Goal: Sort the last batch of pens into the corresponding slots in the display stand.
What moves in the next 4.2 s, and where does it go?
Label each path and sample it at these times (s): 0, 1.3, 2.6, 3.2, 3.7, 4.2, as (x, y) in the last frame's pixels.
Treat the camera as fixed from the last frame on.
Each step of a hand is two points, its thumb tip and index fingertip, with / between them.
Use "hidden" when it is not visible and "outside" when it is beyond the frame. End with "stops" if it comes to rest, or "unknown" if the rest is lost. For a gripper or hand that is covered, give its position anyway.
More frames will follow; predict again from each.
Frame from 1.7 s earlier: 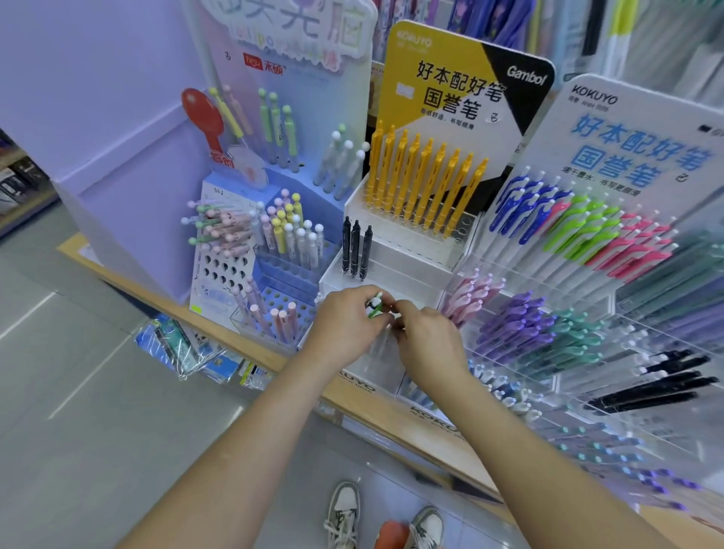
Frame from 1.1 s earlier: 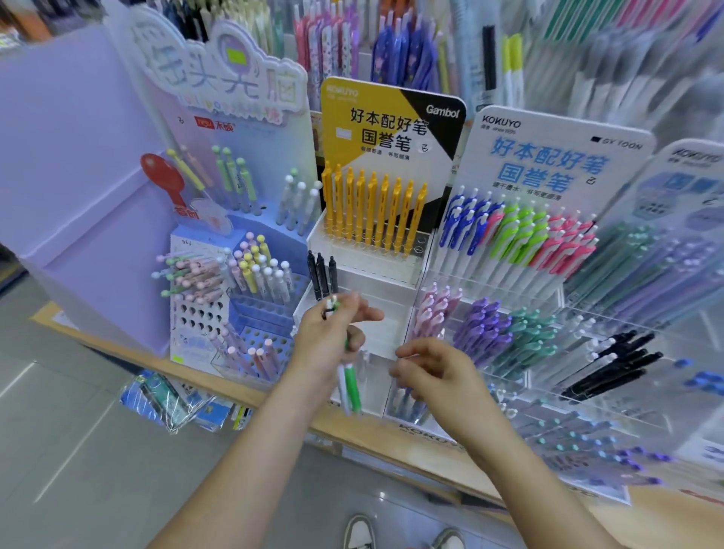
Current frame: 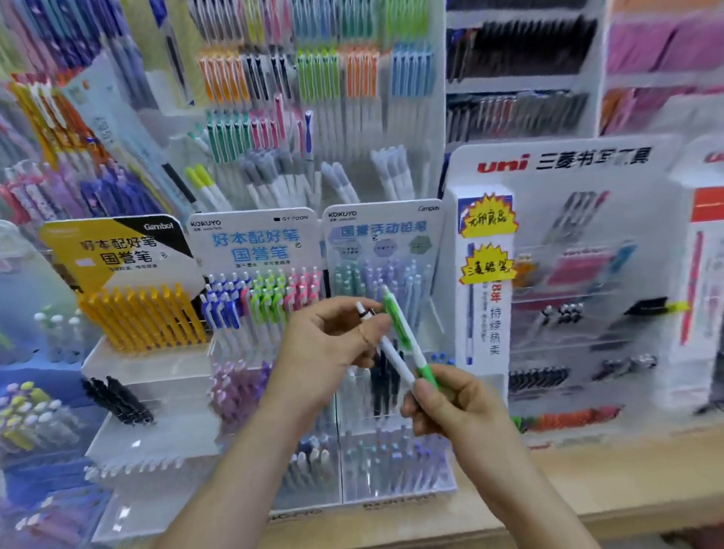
green and white pen: (409, 340) (624, 341) (636, 320) (636, 238) (609, 267) (603, 279)
white pen with black clip: (388, 349) (550, 302) hidden hidden hidden hidden
left hand: (393, 320)/(391, 310) (553, 301)/(556, 277) (636, 249)/(634, 242) (652, 232)/(643, 226) (642, 231)/(639, 233) (642, 234)/(636, 235)
right hand: (418, 380)/(406, 386) (643, 337)/(651, 330) (706, 280)/(703, 274) (689, 207)/(691, 192) (659, 226)/(650, 236) (647, 241)/(635, 245)

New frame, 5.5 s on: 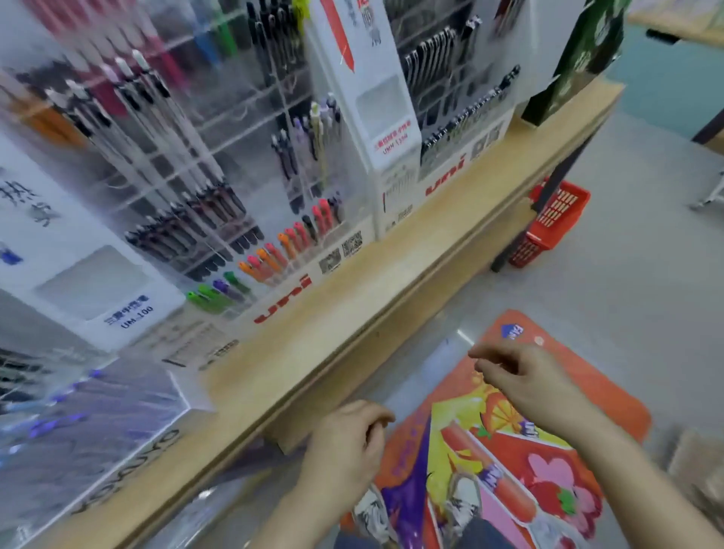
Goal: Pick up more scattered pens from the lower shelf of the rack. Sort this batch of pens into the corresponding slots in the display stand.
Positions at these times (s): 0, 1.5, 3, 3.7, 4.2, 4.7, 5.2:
bunch of black, white and yellow pens: hidden (326, 323) (367, 344) (651, 354) outside hidden hidden
left hand: (379, 421)/(398, 415) (309, 325)/(287, 313) (355, 321)/(354, 315) (597, 277)/(627, 306) (615, 123)/(678, 156) unknown
right hand: (476, 365)/(462, 361) (326, 323)/(336, 309) (364, 348)/(365, 357) (636, 369)/(612, 393) (658, 347)/(685, 381) unknown

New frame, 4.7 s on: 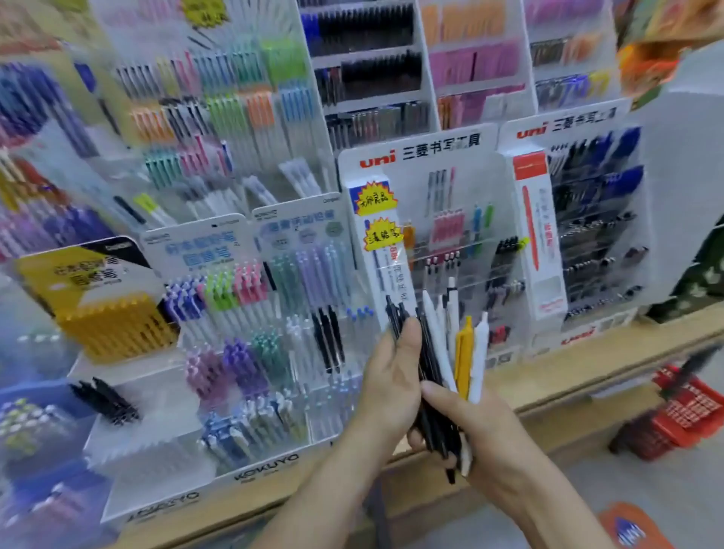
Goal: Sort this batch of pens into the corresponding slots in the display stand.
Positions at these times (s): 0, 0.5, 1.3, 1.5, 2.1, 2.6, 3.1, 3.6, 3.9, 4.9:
bunch of black, white and yellow pens: (443, 364) (228, 356) (160, 338) (141, 359) (128, 368) (122, 374) (95, 371) (167, 368) (167, 381) (125, 377)
black pen: hidden (173, 362) (62, 367) (74, 380) (86, 388) (96, 396) (74, 393) stops
black pen: hidden hidden hidden hidden hidden hidden (71, 369) (63, 367) (90, 372) (105, 393)
left hand: (408, 313)/(426, 326) (169, 331)/(168, 322) (64, 360)/(66, 351) (79, 369)/(87, 363) (93, 376)/(94, 377) (108, 371)/(115, 372) (66, 343)/(91, 338) (79, 347)/(74, 332) (101, 361)/(102, 350) (117, 366)/(124, 366)
right hand: (411, 389)/(403, 400) (190, 387)/(210, 391) (141, 365)/(140, 382) (119, 377)/(118, 400) (109, 384)/(99, 398) (95, 385)/(101, 393) (53, 389)/(77, 393) (147, 375)/(146, 390) (146, 385)/(152, 391) (98, 383)/(105, 386)

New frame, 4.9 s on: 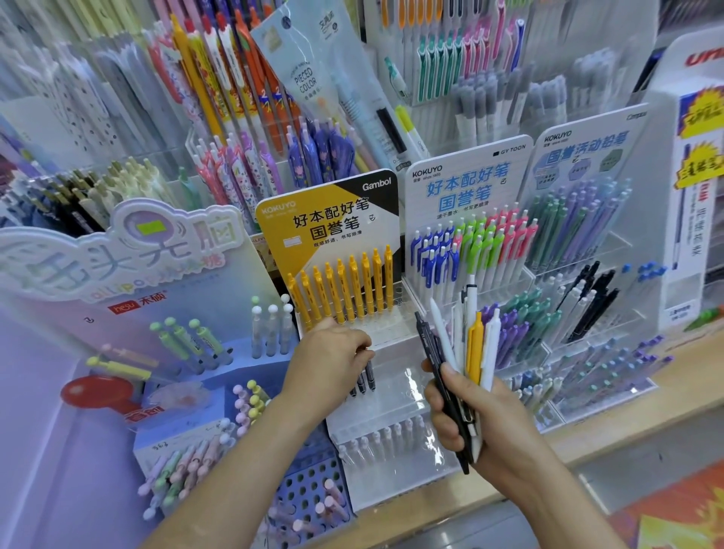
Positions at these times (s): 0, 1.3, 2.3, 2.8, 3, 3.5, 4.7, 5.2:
bunch of black, white and yellow pens: (462, 362) (488, 355) (477, 355) (470, 356) (466, 358) (464, 351) (483, 350) (468, 349)
black pen: (432, 357) (373, 351) (381, 368) stops
black pen: hidden (474, 386) (457, 388) (445, 376) (436, 374) (419, 366) (392, 365) (392, 368)
left hand: (376, 341)/(373, 340) (372, 337)/(373, 324) (388, 340)/(384, 331) (388, 343)/(390, 332) (418, 325)/(420, 325) (403, 342)/(399, 321) (398, 338)/(398, 331) (399, 331)/(400, 328)
right hand: (435, 371)/(417, 372) (458, 360)/(467, 375) (447, 367)/(442, 372) (437, 368)/(430, 364) (431, 370)/(424, 368) (435, 369)/(432, 372) (457, 362)/(442, 361) (445, 363)/(424, 368)

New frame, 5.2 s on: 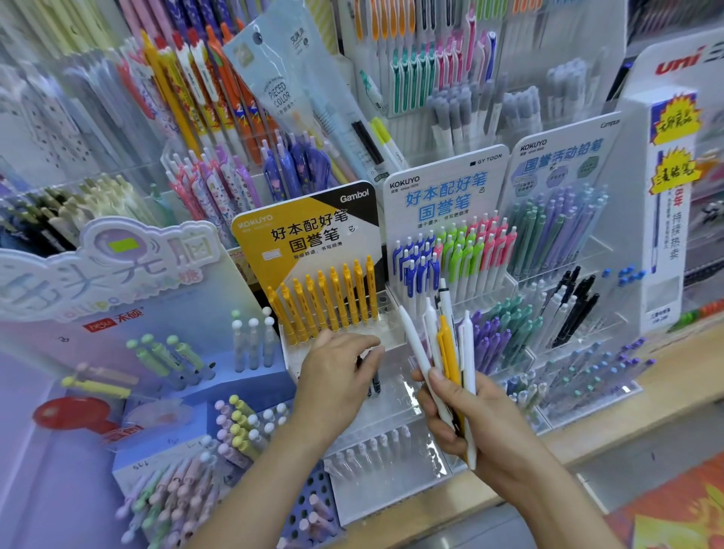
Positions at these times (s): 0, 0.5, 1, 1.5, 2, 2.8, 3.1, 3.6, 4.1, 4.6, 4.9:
bunch of black, white and yellow pens: (447, 360) (442, 360) (460, 338) (447, 355) (553, 360) outside outside outside outside outside outside
white pen with black clip: (421, 357) (379, 343) (397, 416) (382, 382) (478, 341) outside outside (715, 194) outside outside outside
white pen with black clip: hidden (436, 314) (460, 286) (434, 305) (529, 304) outside outside outside (693, 211) hidden hidden
left hand: (381, 342)/(383, 338) (372, 333)/(374, 327) (416, 400)/(411, 391) (391, 360)/(391, 333) (543, 315)/(522, 312) outside outside outside/(721, 178) (709, 201)/(688, 205) outside outside
right hand: (424, 375)/(405, 380) (416, 380)/(407, 379) (430, 347)/(420, 359) (427, 372)/(411, 366) (537, 359)/(516, 378) outside outside outside outside outside outside

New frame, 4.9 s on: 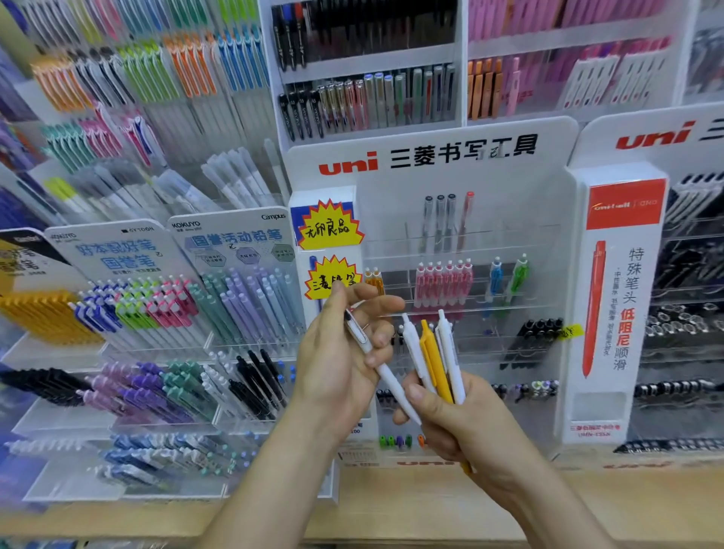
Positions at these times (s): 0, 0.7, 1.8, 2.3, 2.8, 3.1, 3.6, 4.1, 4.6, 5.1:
bunch of black, white and yellow pens: (434, 366) (478, 354) (474, 359) (464, 362) (459, 364) (461, 373) (468, 374) (512, 401) (545, 359) (584, 366)
white pen with black clip: (381, 367) (349, 287) (388, 338) (385, 343) hidden hidden hidden hidden hidden hidden
white pen: (417, 357) (463, 342) (460, 347) (449, 358) (444, 359) (442, 377) (394, 329) (371, 328) (400, 322) (401, 307)
white pen: (449, 357) (497, 351) (490, 352) (481, 360) (482, 361) (476, 366) (476, 373) (446, 365) (473, 334) (455, 311)
left hand: (345, 283)/(378, 295) (336, 263)/(334, 243) (387, 322)/(390, 320) (383, 333)/(378, 326) (422, 314)/(426, 299) (434, 329)/(437, 323) (427, 331)/(439, 327) (422, 323)/(420, 327) (447, 310)/(452, 293) (433, 284)/(439, 269)
right hand: (397, 385)/(404, 398) (447, 365)/(433, 382) (452, 364)/(434, 354) (446, 368)/(428, 361) (439, 375)/(424, 365) (445, 375)/(421, 369) (448, 385)/(434, 390) (478, 398)/(480, 414) (541, 366)/(514, 365) (575, 341)/(558, 327)

